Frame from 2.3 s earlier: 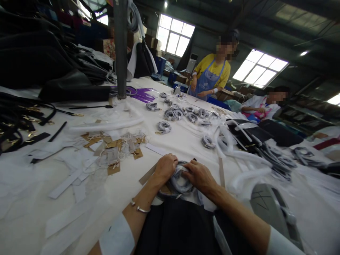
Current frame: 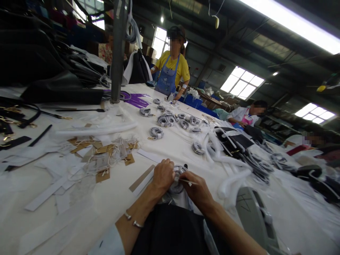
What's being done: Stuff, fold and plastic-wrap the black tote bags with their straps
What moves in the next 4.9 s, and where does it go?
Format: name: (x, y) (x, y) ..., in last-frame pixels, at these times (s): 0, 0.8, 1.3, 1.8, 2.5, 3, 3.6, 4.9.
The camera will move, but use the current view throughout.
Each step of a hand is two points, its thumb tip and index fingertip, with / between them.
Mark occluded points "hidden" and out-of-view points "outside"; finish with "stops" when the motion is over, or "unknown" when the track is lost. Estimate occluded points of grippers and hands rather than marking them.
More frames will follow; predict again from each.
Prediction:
black tote bag: (180, 231) (173, 230) (171, 232) (173, 233) (177, 234) (174, 233) (174, 234) (177, 232)
brown and white paper strip: (187, 181) (184, 183) (180, 189) (180, 174) (184, 162) (176, 161) (175, 162) (177, 159)
coiled strap in white wrap: (176, 180) (172, 179) (169, 183) (171, 185) (175, 183) (172, 184) (171, 183) (171, 181)
left hand: (172, 171)/(173, 169) (174, 158)/(172, 165) (178, 164)/(174, 169) (173, 161)/(173, 167) (178, 159)/(178, 165) (177, 165)/(177, 165) (175, 172)/(178, 168) (174, 168)/(170, 167)
right hand: (181, 179)/(179, 182) (184, 172)/(177, 168) (180, 177)/(173, 174) (179, 176)/(173, 174) (175, 173)/(176, 167) (172, 176)/(173, 171) (176, 172)/(175, 173) (174, 166)/(178, 166)

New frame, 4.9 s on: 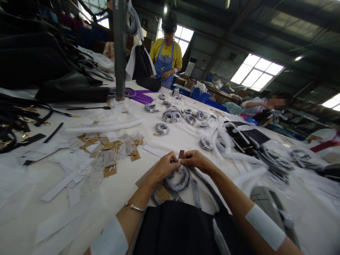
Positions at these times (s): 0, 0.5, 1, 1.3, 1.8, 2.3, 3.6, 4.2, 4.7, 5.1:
black tote bag: (183, 229) (184, 230) (184, 230) (183, 231) (183, 232) (183, 232) (173, 202) (180, 214) (180, 220) (181, 221)
brown and white paper strip: (181, 157) (184, 160) (181, 161) (179, 163) (178, 167) (179, 167) (178, 159) (178, 159) (178, 162) (178, 164)
left hand: (180, 165)/(176, 163) (181, 169)/(178, 167) (179, 167)/(174, 164) (180, 167)/(177, 161) (176, 167)/(176, 163) (176, 170)/(179, 165) stops
right hand: (180, 163)/(184, 163) (182, 165)/(184, 165) (180, 166)/(179, 164) (180, 164)/(178, 164) (179, 172)/(175, 166) (181, 169)/(177, 166) (180, 167)/(176, 164) (180, 167)/(184, 165) (180, 161)/(183, 163) (178, 162)/(185, 167)

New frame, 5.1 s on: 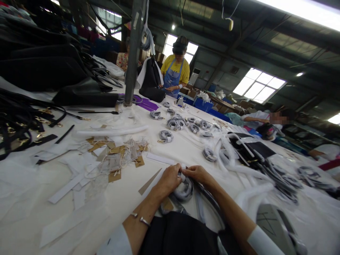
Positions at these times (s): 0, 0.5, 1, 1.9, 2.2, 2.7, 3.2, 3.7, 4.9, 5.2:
black tote bag: (183, 236) (184, 237) (188, 239) (189, 243) (190, 246) (187, 250) (188, 254) outside outside outside
brown and white paper strip: (182, 173) (182, 172) (188, 169) (188, 176) (185, 176) (183, 178) (185, 179) (183, 174) (183, 172) (185, 174)
left hand: (179, 179)/(182, 174) (179, 179)/(182, 167) (188, 174)/(187, 172) (189, 179)/(187, 175) (189, 177)/(184, 174) (184, 175)/(183, 172) (185, 177)/(182, 172) (184, 174)/(181, 169) stops
right hand: (182, 170)/(188, 177) (182, 171)/(187, 175) (190, 170)/(190, 172) (193, 175)/(187, 176) (190, 174)/(186, 176) (190, 180)/(182, 176) (189, 179)/(183, 175) (251, 198)/(244, 188) outside outside

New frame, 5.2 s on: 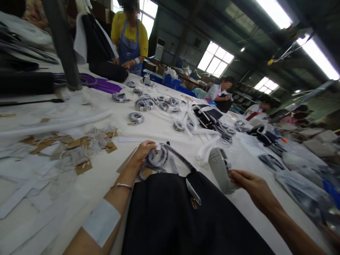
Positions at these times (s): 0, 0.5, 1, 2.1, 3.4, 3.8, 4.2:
black tote bag: (178, 216) (161, 209) (161, 211) (161, 209) (167, 216) (175, 209) (188, 225)
coiled strap in white wrap: (157, 157) (156, 158) (158, 159) (158, 158) (171, 148) (179, 146) (182, 150)
left hand: (158, 146)/(155, 144) (158, 146)/(154, 144) (157, 148)/(155, 145) (156, 146)/(155, 148) (163, 154)/(164, 145) (167, 158)/(171, 150) (186, 205)/(180, 194)
right hand: (233, 175)/(229, 173) (156, 148)/(161, 142) (157, 150)/(164, 143) (159, 149)/(160, 149) (175, 143)/(170, 140) (183, 141)/(178, 138) (184, 143)/(181, 142)

